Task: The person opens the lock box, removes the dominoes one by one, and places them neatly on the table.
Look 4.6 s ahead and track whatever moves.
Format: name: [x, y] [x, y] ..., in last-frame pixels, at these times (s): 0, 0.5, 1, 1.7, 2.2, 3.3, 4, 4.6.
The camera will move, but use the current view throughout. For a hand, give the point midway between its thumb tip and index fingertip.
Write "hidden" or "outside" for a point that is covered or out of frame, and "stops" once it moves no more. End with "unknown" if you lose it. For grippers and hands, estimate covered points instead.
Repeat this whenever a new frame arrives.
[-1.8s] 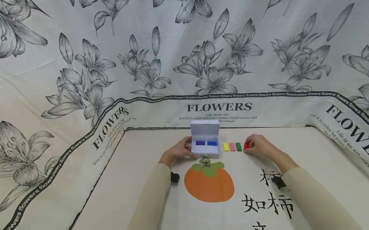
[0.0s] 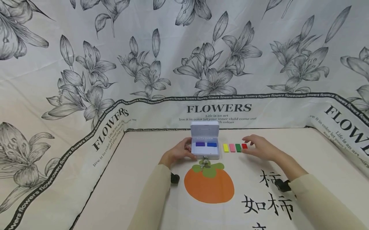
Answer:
right hand: [246, 145] [230, 144] [218, 143] [219, 146] [217, 149] [211, 149] [210, 148] [209, 147]

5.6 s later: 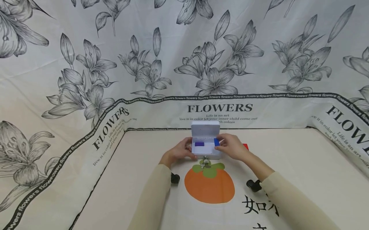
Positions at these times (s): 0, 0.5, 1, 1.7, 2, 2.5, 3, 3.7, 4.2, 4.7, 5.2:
blue domino: [217, 142] [231, 144] [244, 143] [254, 145] [253, 146] stops
right hand: [221, 143] [235, 146] [247, 144] [257, 146] [256, 146] [256, 147] [257, 146] [234, 147] [215, 147] [208, 145] [206, 145]

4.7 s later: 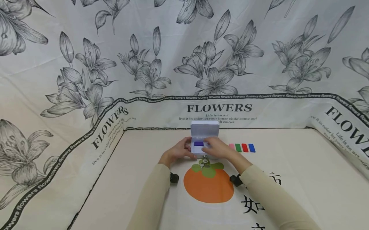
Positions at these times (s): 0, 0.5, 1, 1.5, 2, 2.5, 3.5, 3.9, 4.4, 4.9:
purple domino: [199, 144] [198, 144] [197, 145] [196, 146] [195, 146] [195, 145] [197, 143] [203, 140] [212, 141] [229, 143]
right hand: [208, 145] [206, 145] [203, 146] [201, 147] [201, 146] [199, 147] [203, 144] [208, 141] [217, 141] [233, 145]

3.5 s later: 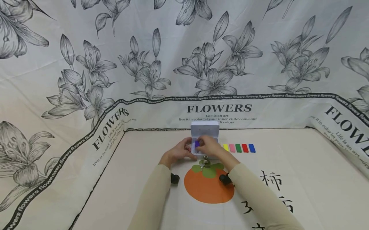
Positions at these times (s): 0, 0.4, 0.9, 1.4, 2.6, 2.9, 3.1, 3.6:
purple domino: [197, 144] [203, 140] [212, 141] [229, 144] [259, 144] stops
right hand: [203, 145] [208, 141] [217, 142] [233, 145] [262, 146] stops

